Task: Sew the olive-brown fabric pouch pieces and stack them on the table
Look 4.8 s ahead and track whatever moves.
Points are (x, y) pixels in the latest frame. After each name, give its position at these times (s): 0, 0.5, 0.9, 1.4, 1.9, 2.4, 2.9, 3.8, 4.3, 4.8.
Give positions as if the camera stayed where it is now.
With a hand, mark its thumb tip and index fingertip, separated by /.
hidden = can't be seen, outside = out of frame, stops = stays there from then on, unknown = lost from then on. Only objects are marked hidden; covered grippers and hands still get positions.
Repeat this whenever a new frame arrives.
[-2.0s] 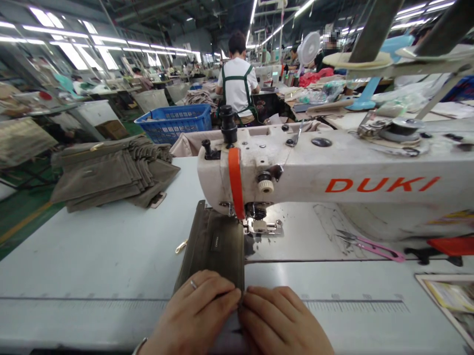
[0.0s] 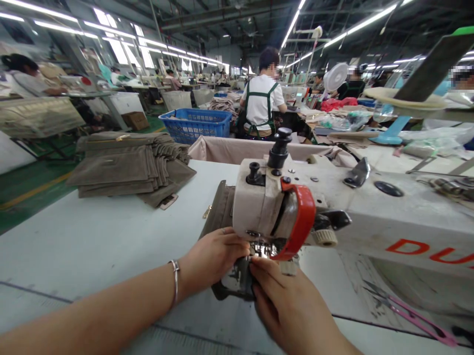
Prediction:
olive-brown fabric pouch: (224, 215) (223, 211) (218, 214) (201, 259) (202, 280) (209, 249) (209, 232) (209, 230) (212, 223) (212, 224)
left hand: (244, 253)/(251, 258) (242, 246)/(251, 251) (241, 248)/(250, 255) (228, 320)/(235, 286) (235, 330)/(258, 313) (239, 296)/(255, 284) (242, 270)/(252, 261) (248, 262)/(254, 266) (246, 252)/(252, 256) (248, 252)/(254, 256)
right hand: (262, 285)/(250, 268) (261, 282)/(249, 268) (259, 281)/(248, 270) (264, 288)/(249, 277) (266, 294)/(250, 291) (269, 290)/(249, 276) (274, 277)/(262, 268) (264, 273)/(255, 271) (266, 266)/(254, 257) (265, 263)/(254, 258)

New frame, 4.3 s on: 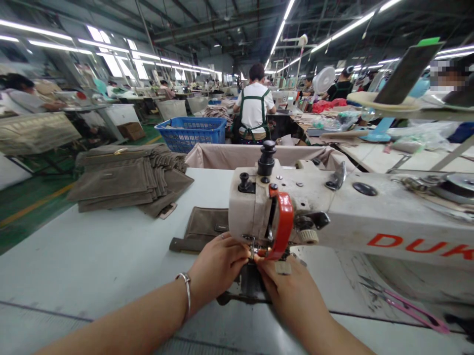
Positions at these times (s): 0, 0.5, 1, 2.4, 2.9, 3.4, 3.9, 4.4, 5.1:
olive-brown fabric pouch: (113, 175) (113, 175) (113, 175) (113, 175) (109, 174) (152, 295) (180, 321) outside hidden
left hand: (246, 256)/(253, 260) (248, 256)/(254, 260) (248, 258)/(253, 260) outside (120, 187)/(119, 179) (155, 293)/(149, 307) (205, 308)/(207, 306) outside/(200, 340) outside

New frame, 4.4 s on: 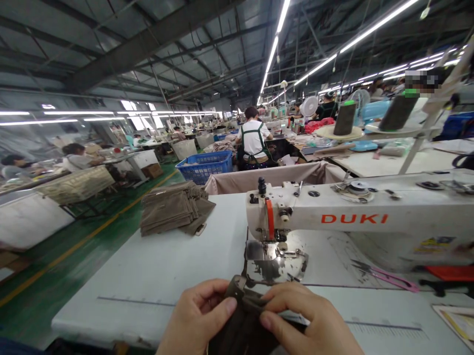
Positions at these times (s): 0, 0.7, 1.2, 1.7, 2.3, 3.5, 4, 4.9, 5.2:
olive-brown fabric pouch: (246, 320) (247, 329) (211, 328) (234, 265) (236, 262) (238, 261) (240, 256) (239, 250) (239, 250)
left hand: (240, 301)/(241, 291) (239, 305)/(238, 295) (237, 299)/(237, 299) (261, 245)/(261, 246) (259, 267)/(270, 259) (261, 299)/(268, 264) (255, 272)/(268, 262) (263, 275)/(270, 273) (264, 277)/(271, 279)
right hand: (268, 315)/(267, 322) (275, 324)/(275, 330) outside/(227, 348) (271, 281)/(268, 281) (274, 288)/(265, 284) (307, 286)/(281, 280) (281, 292)/(271, 288) (284, 288)/(269, 279) (286, 289)/(272, 286)

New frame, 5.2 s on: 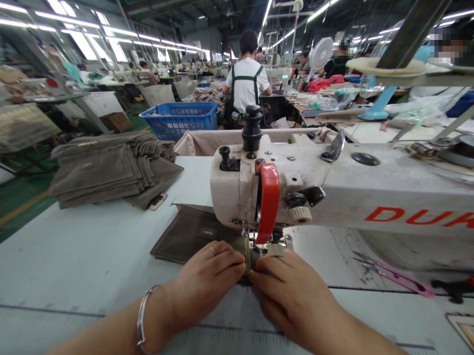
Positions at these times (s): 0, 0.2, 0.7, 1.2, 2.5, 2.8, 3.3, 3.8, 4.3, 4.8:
olive-brown fabric pouch: (204, 240) (204, 239) (204, 239) (204, 239) (203, 213) (201, 211) (211, 304) (215, 304) (216, 278) (216, 290)
left hand: (238, 272)/(248, 273) (242, 274)/(250, 274) (242, 278)/(247, 283) (243, 274)/(250, 280) (241, 240)/(244, 244) (238, 232)/(243, 233) (227, 256)/(243, 253) (233, 262)/(251, 260) (244, 304)/(253, 263) outside
right hand: (266, 289)/(248, 285) (267, 292)/(248, 284) (267, 296)/(249, 288) (268, 298)/(249, 288) (261, 271)/(248, 248) (258, 270)/(248, 249) (259, 273)/(245, 254) (262, 276)/(246, 254) (264, 288)/(247, 271) outside

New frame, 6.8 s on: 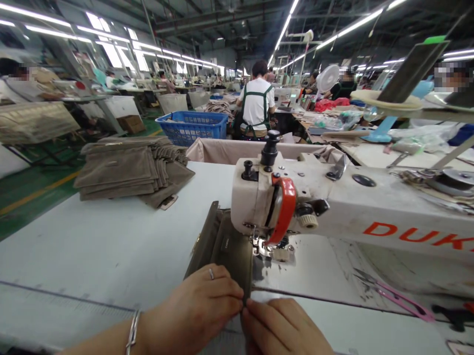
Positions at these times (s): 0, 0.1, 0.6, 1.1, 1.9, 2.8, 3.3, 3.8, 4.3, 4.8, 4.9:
olive-brown fabric pouch: (225, 250) (226, 246) (221, 221) (222, 208) (211, 216) (207, 241) (202, 276) (204, 276) (203, 274) (204, 270) (206, 266)
left hand: (238, 309)/(248, 317) (239, 300)/(247, 309) (243, 266)/(251, 269) (245, 241)/(249, 244) (245, 248)/(249, 250) (214, 284)/(233, 257) (240, 320)/(250, 298) (239, 315)/(253, 296) (231, 312)/(246, 300) (233, 315)/(255, 300) (233, 310)/(255, 292)

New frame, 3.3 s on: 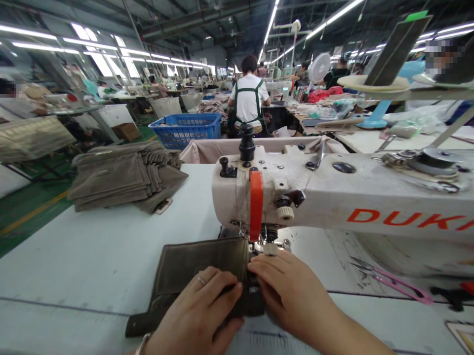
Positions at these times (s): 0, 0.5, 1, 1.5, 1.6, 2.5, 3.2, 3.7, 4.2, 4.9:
olive-brown fabric pouch: (199, 276) (200, 276) (199, 274) (200, 271) (201, 267) (207, 220) (208, 225) (206, 228) (208, 222) (208, 222)
left hand: (239, 316)/(247, 294) (236, 312)/(249, 293) (228, 310)/(243, 296) (230, 313)/(251, 296) (230, 308)/(251, 288) (234, 255)/(242, 249) (238, 255)/(244, 255) (247, 250)/(247, 259) (245, 244)/(246, 249) (245, 242)/(246, 247)
right hand: (264, 279)/(247, 273) (265, 288)/(249, 291) (265, 291)/(247, 288) (267, 287)/(243, 279) (266, 285)/(244, 276) (273, 255)/(268, 254) (262, 262)/(264, 267) (260, 260)/(251, 261) (260, 252)/(250, 251) (260, 250)/(252, 252)

